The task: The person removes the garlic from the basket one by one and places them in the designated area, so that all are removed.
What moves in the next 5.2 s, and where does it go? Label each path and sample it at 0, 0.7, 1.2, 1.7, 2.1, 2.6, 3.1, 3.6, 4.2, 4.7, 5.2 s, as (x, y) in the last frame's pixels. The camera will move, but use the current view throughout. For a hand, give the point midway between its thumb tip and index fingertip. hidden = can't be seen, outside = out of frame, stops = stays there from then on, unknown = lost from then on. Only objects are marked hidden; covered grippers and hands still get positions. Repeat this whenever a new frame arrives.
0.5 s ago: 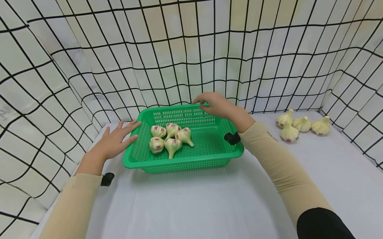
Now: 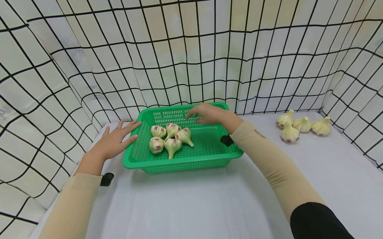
white garlic bulb with purple streaks: (184, 136) (184, 136) (184, 137) (188, 138) (190, 137) (191, 137) (194, 134) (193, 132) (203, 127) (208, 121) (217, 114)
right hand: (183, 121) (176, 131) (175, 134) (179, 135) (182, 135) (184, 135) (187, 133) (187, 131) (195, 128) (201, 121) (210, 114)

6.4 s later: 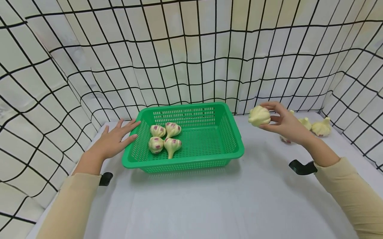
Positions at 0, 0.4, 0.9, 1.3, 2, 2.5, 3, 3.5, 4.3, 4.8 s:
white garlic bulb with purple streaks: (259, 116) (278, 115) (297, 117) (310, 121) (312, 129) (315, 133) (314, 136) (311, 137) stops
right hand: (252, 117) (270, 116) (290, 117) (299, 119) (303, 128) (309, 132) (307, 135) stops

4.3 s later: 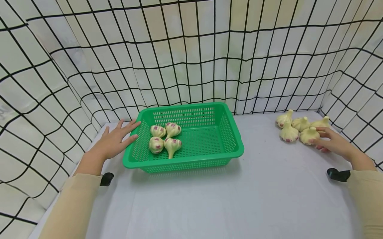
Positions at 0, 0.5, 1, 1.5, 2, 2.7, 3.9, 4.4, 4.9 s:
right hand: (304, 134) (304, 133) (306, 134) (312, 124) (306, 114) (275, 108) (210, 109) (190, 114) (174, 116)

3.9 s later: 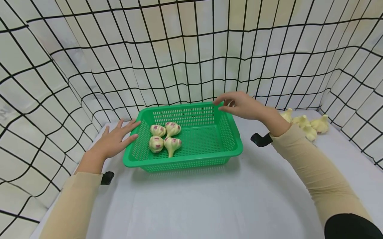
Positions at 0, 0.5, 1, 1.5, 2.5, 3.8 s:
right hand: (210, 108) (190, 113) (174, 116) (168, 121) (166, 127) (171, 127)

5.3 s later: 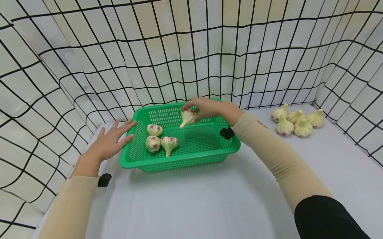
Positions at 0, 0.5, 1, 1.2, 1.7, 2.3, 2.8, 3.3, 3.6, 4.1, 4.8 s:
white garlic bulb with purple streaks: (189, 118) (195, 114) (205, 112) (211, 111) (226, 110) (245, 112) (266, 112) (286, 115) (301, 114) (315, 115) (323, 121)
right hand: (180, 117) (188, 114) (199, 112) (205, 111) (221, 110) (240, 111) (261, 111) (280, 115) (295, 114) (307, 116) (314, 118)

